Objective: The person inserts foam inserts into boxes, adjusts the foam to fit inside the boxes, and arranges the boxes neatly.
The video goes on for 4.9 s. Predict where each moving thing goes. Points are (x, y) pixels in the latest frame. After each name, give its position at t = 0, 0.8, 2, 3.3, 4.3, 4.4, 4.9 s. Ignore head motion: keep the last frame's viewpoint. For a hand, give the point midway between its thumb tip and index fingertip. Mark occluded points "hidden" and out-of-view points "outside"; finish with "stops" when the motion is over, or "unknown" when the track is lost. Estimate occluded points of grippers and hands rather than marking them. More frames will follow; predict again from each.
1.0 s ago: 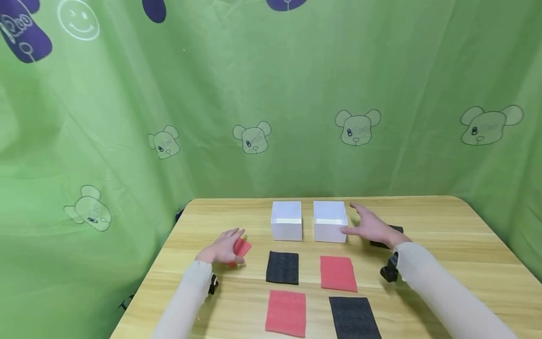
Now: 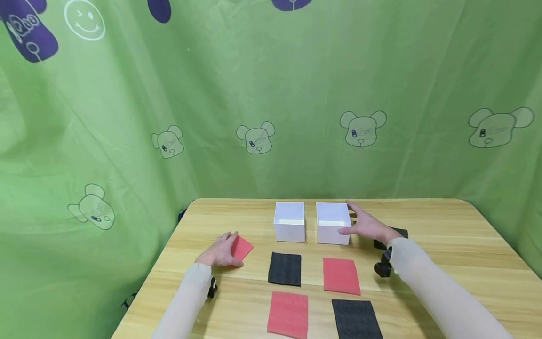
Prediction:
red foam sheet: (240, 250) (241, 248) (246, 250) (280, 214) (321, 212) (323, 212) (330, 215)
left hand: (255, 246) (253, 250) (260, 249) (292, 213) (332, 212) (335, 212) (342, 214)

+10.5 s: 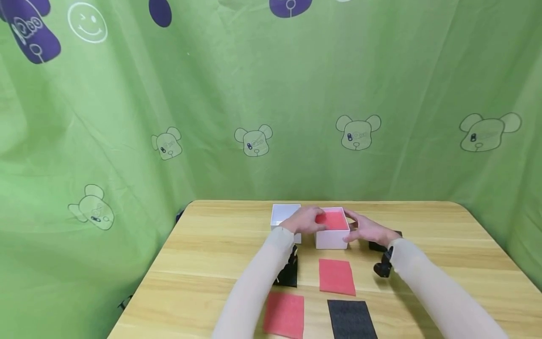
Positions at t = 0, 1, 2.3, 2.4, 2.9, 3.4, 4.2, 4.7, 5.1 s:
left hand: (339, 220) (344, 220) (324, 228) (319, 232) (301, 258) (301, 298) (304, 313) (304, 313) (308, 303)

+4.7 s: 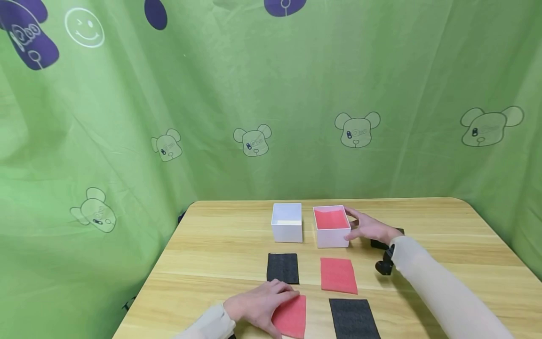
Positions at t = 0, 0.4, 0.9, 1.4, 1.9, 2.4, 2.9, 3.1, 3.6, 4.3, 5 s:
red foam sheet: (288, 315) (292, 307) (302, 262) (311, 234) (317, 220) (329, 216) (333, 214) (334, 214) (335, 217) stops
left hand: (305, 312) (309, 301) (316, 261) (325, 233) (329, 218) (339, 215) (344, 213) (346, 213) (348, 216) stops

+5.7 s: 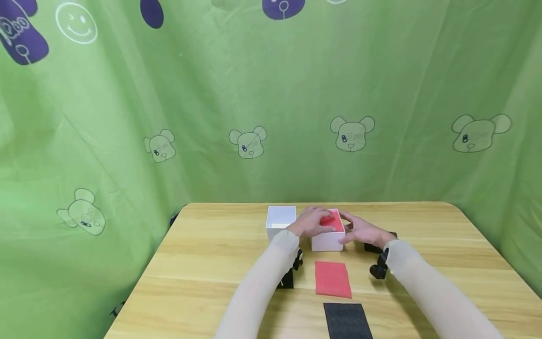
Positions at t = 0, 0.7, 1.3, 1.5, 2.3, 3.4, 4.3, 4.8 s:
left hand: (348, 222) (336, 222) (331, 222) (331, 223) (330, 220) (339, 265) (339, 276) (338, 272)

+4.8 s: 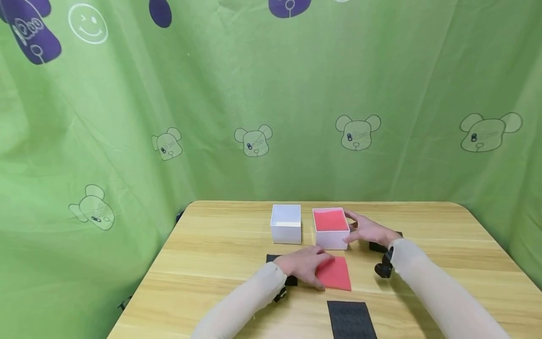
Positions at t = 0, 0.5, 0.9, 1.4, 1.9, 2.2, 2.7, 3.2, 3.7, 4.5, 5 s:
red foam sheet: (333, 272) (327, 254) (329, 229) (327, 216) (332, 217) stops
left hand: (342, 271) (337, 253) (336, 231) (335, 217) (342, 217) (342, 218) (344, 219) (347, 218) (348, 219) (354, 220) (355, 220)

